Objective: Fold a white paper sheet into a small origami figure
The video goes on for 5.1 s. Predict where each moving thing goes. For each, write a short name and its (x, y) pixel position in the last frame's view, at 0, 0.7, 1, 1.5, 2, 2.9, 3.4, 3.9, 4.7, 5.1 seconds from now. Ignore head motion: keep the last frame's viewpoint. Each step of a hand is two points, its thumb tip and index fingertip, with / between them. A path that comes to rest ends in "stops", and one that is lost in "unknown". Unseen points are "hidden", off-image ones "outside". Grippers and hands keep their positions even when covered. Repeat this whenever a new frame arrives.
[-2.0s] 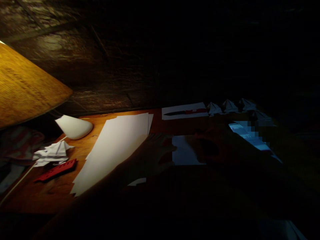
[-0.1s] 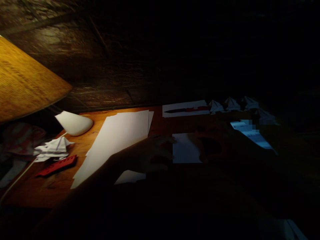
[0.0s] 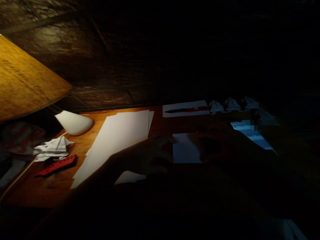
small white paper sheet: (187, 149) (187, 154) (182, 154) (183, 151) (183, 151) (192, 156) (196, 153) (196, 146) (196, 148) (196, 139)
left hand: (165, 170)/(173, 164) (177, 156)/(183, 149) (178, 156)/(183, 149) (179, 162)/(182, 147) (171, 156)/(180, 138) (173, 143)/(170, 146) (175, 145)/(171, 132) (168, 142)/(173, 140) (169, 138)/(168, 135) (165, 141)/(166, 139)
right hand: (203, 158)/(197, 136) (195, 150)/(189, 137) (187, 164)/(179, 141) (192, 156)/(189, 136) (195, 157)/(189, 138) (198, 139)/(199, 125) (197, 140)/(199, 144) (199, 135)/(198, 139) (199, 134)/(200, 137) (200, 134)/(202, 136)

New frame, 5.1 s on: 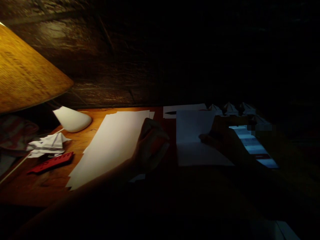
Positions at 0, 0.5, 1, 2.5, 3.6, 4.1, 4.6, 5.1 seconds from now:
small white paper sheet: (196, 141) (192, 155) (195, 156) (198, 163) stops
left hand: (166, 142)/(167, 140) (174, 156)/(187, 153) (178, 165)/(191, 157) (176, 165)/(192, 166) (179, 169)/(191, 156) (179, 166)/(186, 155) (178, 163)/(182, 157) (177, 159)/(181, 153)
right hand: (200, 136)/(202, 139) (196, 143)/(196, 139) unknown

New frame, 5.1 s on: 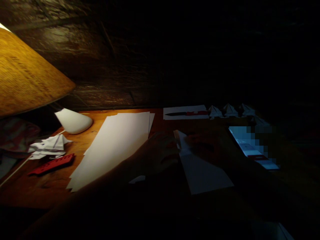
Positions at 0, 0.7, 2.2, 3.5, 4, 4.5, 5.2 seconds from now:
left hand: (177, 160)/(181, 154) (177, 160)/(180, 154) (182, 166)/(184, 155) (182, 165)/(183, 156) stops
right hand: (196, 148)/(187, 141) (195, 150)/(185, 144) (197, 145)/(190, 145) (196, 148)/(192, 147) (196, 149)/(192, 147) (196, 149)/(191, 147) (195, 149)/(182, 143)

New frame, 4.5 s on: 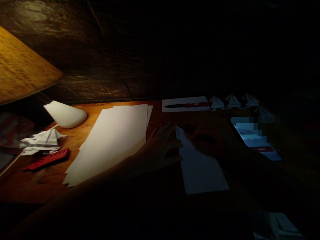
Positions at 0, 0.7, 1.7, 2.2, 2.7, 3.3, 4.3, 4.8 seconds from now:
left hand: (180, 159)/(182, 147) (179, 158)/(182, 147) (180, 158)/(184, 145) (180, 158)/(182, 136) (180, 158)/(181, 130) (182, 154)/(181, 134) (181, 155)/(181, 136) (181, 155)/(178, 145)
right hand: (196, 142)/(191, 140) (195, 142)/(182, 136) (195, 142)/(183, 135) (196, 143)/(182, 136) (194, 145)/(182, 139) (193, 145)/(182, 139) unknown

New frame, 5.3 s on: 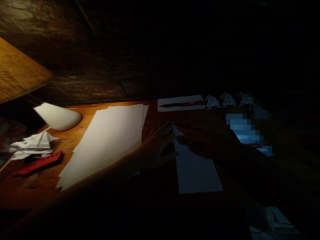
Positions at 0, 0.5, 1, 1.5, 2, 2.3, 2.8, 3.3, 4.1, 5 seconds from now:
small white paper sheet: (194, 163) (195, 163) (196, 163) (196, 163) (196, 162) (195, 162) (195, 163) (195, 163) (196, 165) (192, 176)
left hand: (177, 154)/(173, 146) (177, 150)/(177, 145) (175, 146)/(179, 139) (175, 146)/(179, 142) (176, 146)/(181, 142) (175, 145)/(183, 137) (176, 147)/(182, 140) (175, 147)/(181, 141) (175, 147)/(182, 140) (174, 150)/(185, 138)
right hand: (192, 147)/(178, 141) (194, 147)/(183, 148) (194, 144)/(180, 142) (197, 144)/(183, 145) (197, 143)/(184, 146) (196, 143)/(187, 143) (195, 143)/(186, 140) (209, 145)/(200, 150) (207, 144)/(196, 146) (186, 150)/(186, 149)

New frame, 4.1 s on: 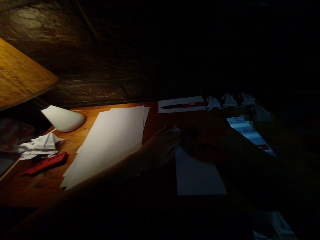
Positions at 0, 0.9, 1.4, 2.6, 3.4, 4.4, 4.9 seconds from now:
small white paper sheet: (196, 167) (192, 178) (189, 180) (190, 179) (196, 170) (198, 168) (198, 168)
right hand: (208, 145)/(196, 148) (186, 152)/(186, 150) (188, 153)/(182, 145) (186, 152)/(182, 147) (192, 147)/(186, 145) (210, 150)/(209, 156) (201, 146)/(197, 146)

